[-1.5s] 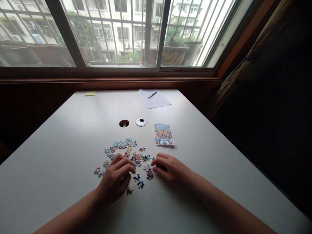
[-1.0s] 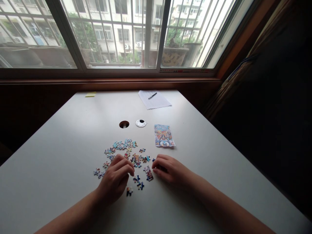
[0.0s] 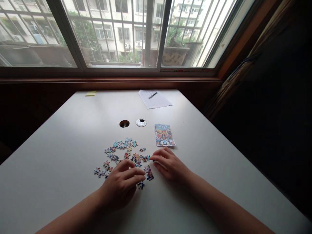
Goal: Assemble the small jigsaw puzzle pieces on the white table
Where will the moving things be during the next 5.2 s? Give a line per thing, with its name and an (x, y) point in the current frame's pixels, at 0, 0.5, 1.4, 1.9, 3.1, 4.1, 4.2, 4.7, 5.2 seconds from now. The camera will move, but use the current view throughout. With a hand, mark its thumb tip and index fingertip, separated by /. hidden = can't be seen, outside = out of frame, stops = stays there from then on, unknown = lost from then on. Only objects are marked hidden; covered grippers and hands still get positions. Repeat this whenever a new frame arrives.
multicolored puzzle piece: (147, 158) (147, 158) (147, 161) (148, 162) (148, 164) stops
left hand: (135, 181)/(147, 180) (143, 184)/(152, 178) stops
right hand: (156, 164)/(149, 160) (156, 170)/(145, 163) (153, 166)/(146, 161) (150, 164)/(147, 160) (152, 164)/(149, 163) (151, 163)/(145, 164) (151, 164)/(146, 164) (151, 166)/(148, 166) (153, 167)/(147, 166)

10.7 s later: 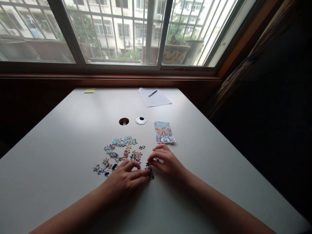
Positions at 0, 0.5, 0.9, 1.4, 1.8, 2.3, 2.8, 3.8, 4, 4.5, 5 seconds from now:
left hand: (142, 181)/(152, 177) (142, 181)/(152, 178) (142, 181)/(153, 177) (143, 181)/(152, 178) (138, 178)/(150, 174) (127, 170)/(133, 177) (122, 160)/(125, 171) (134, 170)/(142, 163) stops
right hand: (150, 162)/(150, 163) (150, 161)/(147, 162) (150, 161)/(147, 164) (151, 163)/(147, 165) (159, 152)/(156, 155) (156, 157)/(157, 161) (152, 169)/(152, 167) (149, 178)/(147, 166) (148, 179)/(147, 165) (149, 178)/(148, 162) (148, 179)/(145, 165)

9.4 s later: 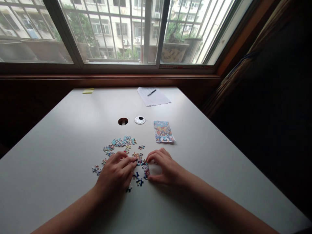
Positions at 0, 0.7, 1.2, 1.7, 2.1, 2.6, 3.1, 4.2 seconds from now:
right hand: (151, 177)/(148, 164) (150, 177)/(149, 165) (150, 177)/(149, 165) (151, 176)/(150, 164) (151, 175)/(150, 165) (149, 169)/(144, 163) (147, 167)/(144, 163) (145, 161)/(147, 162)

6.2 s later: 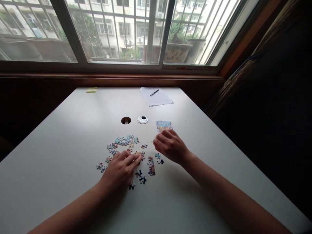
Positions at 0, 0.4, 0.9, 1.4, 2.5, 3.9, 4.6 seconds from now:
purple and orange puzzle piece: (144, 146) (144, 146) (144, 146) (145, 148) (143, 155) stops
right hand: (156, 143)/(157, 146) (156, 143)/(157, 145) (146, 146)/(147, 146) (149, 147)/(148, 146) (146, 159)/(144, 160) (146, 162)/(145, 160) (153, 170)/(151, 155)

